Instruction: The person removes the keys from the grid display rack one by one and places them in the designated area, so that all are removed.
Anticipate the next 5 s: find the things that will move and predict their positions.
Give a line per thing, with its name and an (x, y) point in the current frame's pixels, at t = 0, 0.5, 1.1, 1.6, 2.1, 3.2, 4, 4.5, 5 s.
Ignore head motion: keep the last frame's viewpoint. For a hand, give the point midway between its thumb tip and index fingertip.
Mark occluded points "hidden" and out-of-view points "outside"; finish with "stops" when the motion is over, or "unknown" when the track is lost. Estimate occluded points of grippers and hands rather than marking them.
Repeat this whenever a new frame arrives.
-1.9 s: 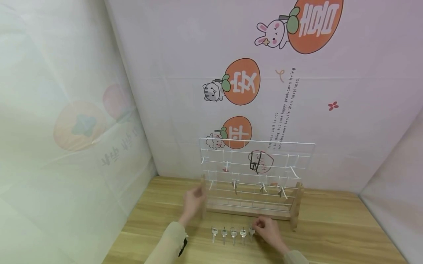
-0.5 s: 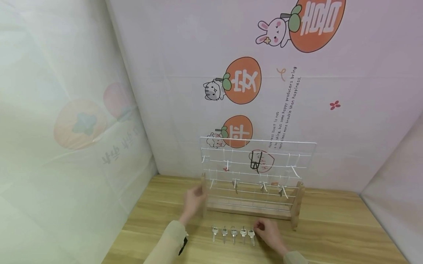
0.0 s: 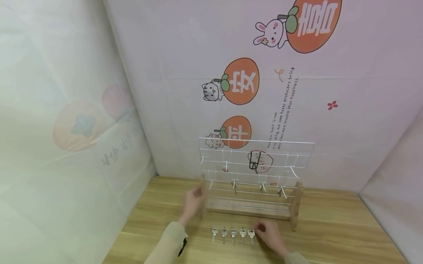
right hand: (260, 231) (260, 232) (258, 220) (252, 210) (246, 198) (240, 185) stops

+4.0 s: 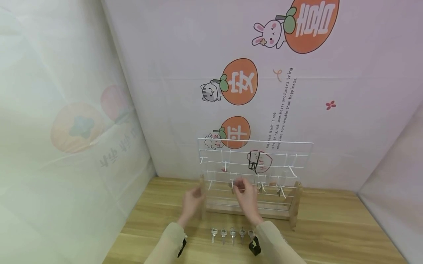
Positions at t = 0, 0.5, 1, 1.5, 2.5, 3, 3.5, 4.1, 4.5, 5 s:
silver key: (233, 187) (233, 190) (232, 191) (232, 192) (241, 208) (253, 221) (259, 230) (262, 235) stops
right hand: (238, 185) (239, 186) (238, 188) (239, 190) (248, 204) (259, 217) (266, 225) (268, 230) stops

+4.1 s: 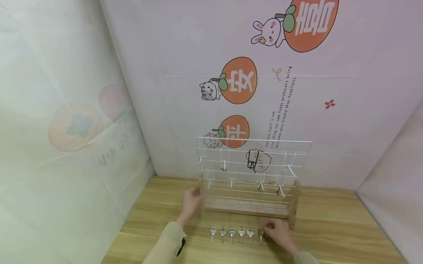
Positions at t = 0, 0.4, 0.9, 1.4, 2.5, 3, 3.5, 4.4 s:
right hand: (267, 229) (267, 230) (267, 231) (268, 232) (268, 213) (269, 199) (268, 190) (266, 188)

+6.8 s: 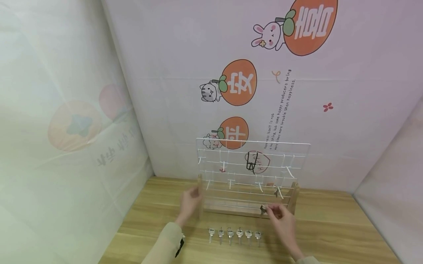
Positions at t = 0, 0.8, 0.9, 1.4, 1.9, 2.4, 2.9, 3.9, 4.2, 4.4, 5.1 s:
silver key: (262, 210) (269, 227) (269, 229) (270, 235) stops
right hand: (272, 209) (277, 224) (278, 226) (278, 231) (276, 233) (276, 233) (275, 233) (275, 233) (276, 233) (276, 234) (281, 224)

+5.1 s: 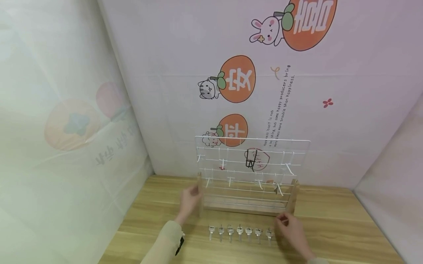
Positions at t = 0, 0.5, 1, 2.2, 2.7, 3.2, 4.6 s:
silver key: (276, 190) (276, 190) (276, 190) (277, 191) (278, 193) (280, 196) (284, 201)
right hand: (281, 221) (285, 203) (286, 191) (285, 189) (286, 191) (287, 194) (290, 200)

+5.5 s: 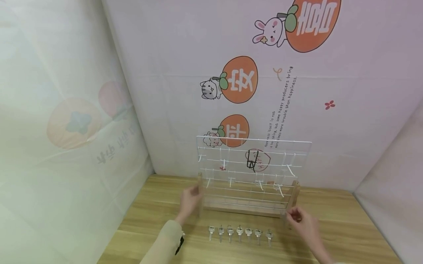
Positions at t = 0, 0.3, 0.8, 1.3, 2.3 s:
silver key: (284, 218) (283, 224) (281, 234) (280, 237) (280, 238)
right hand: (291, 215) (290, 221) (289, 229) (289, 232) (287, 233)

